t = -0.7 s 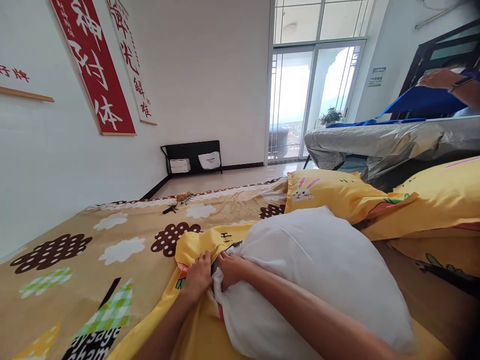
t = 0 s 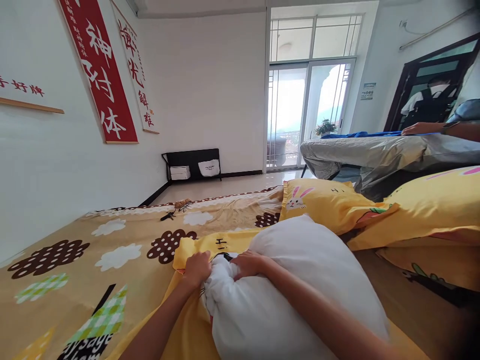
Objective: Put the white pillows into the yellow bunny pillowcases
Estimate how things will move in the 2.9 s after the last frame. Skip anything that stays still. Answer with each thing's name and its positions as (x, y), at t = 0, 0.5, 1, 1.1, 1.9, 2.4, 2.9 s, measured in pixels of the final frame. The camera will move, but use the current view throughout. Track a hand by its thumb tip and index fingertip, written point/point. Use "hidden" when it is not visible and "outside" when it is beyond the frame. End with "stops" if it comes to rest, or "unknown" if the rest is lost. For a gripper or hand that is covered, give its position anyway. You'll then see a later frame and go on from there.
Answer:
white pillow: (300, 290) (298, 281) (297, 272) (295, 265) (299, 275) (302, 282) (317, 292)
yellow bunny pillowcase: (197, 300) (198, 297) (214, 332) (214, 332) (222, 329) (210, 305) (204, 315)
left hand: (208, 261)/(209, 261) (214, 254)/(218, 250) (196, 289)/(208, 265) (200, 288)/(213, 266) (230, 292)/(224, 295) (230, 325)/(226, 333) (227, 259)/(229, 249)

